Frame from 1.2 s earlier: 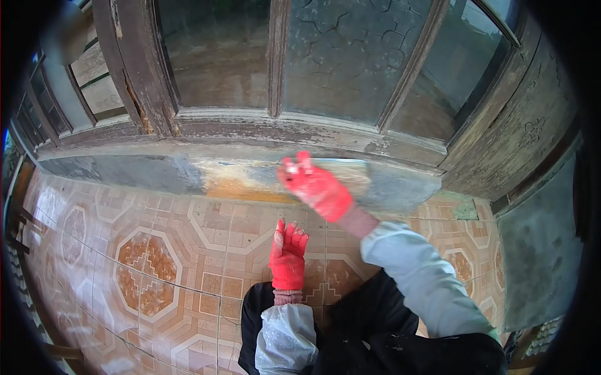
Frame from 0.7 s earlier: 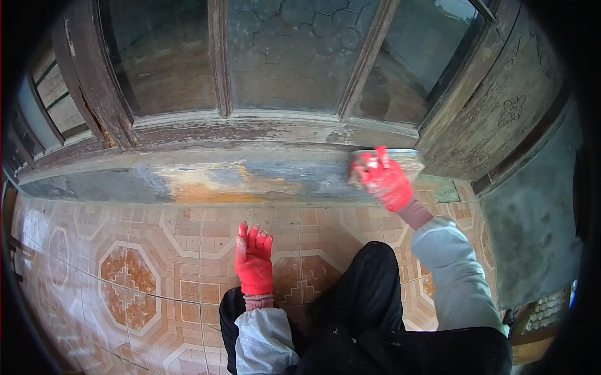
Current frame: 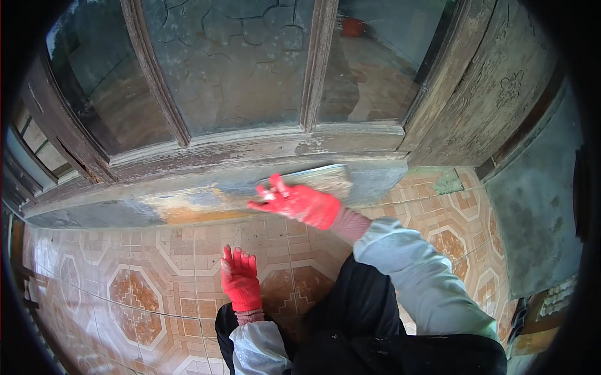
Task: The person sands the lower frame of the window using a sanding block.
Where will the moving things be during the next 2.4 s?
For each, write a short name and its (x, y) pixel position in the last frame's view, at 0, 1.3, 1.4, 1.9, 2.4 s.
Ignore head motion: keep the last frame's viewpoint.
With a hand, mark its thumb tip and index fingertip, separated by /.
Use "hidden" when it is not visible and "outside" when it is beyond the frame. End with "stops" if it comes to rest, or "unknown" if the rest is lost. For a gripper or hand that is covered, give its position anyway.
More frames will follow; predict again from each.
flat rectangular sanding block: (308, 186) (304, 206) (309, 206) (354, 192) (396, 184)
right hand: (282, 191)/(259, 190) (327, 205)/(330, 206) (329, 208)/(331, 209) (366, 183)/(391, 192) (409, 175)/(428, 181)

